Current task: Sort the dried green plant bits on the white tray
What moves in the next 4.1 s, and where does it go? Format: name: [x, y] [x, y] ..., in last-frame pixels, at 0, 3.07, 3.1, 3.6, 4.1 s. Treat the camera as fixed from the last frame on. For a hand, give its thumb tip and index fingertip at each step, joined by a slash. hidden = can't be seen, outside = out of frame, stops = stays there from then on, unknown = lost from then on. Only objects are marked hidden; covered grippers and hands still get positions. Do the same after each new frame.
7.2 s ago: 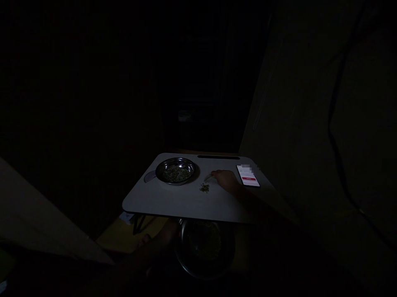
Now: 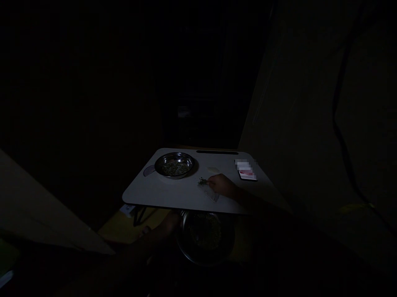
clear plastic scraper: [208, 190] [217, 186] stops
right hand: [208, 183]/[210, 187] [217, 179]/[217, 183] [217, 179]/[217, 183] [216, 181]/[215, 184] [215, 183]/[215, 187]

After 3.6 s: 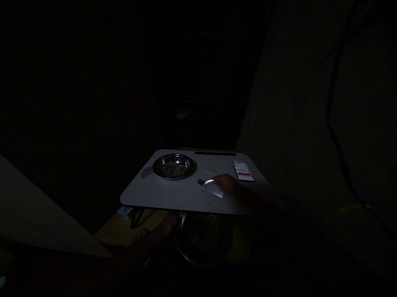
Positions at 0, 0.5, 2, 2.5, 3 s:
clear plastic scraper: [213, 188] [213, 189] [201, 207] [220, 183] [215, 180]
right hand: [214, 182]/[213, 185] [213, 184]/[214, 188] [204, 202]/[201, 205] [224, 179]/[223, 183] [219, 176]/[217, 179]

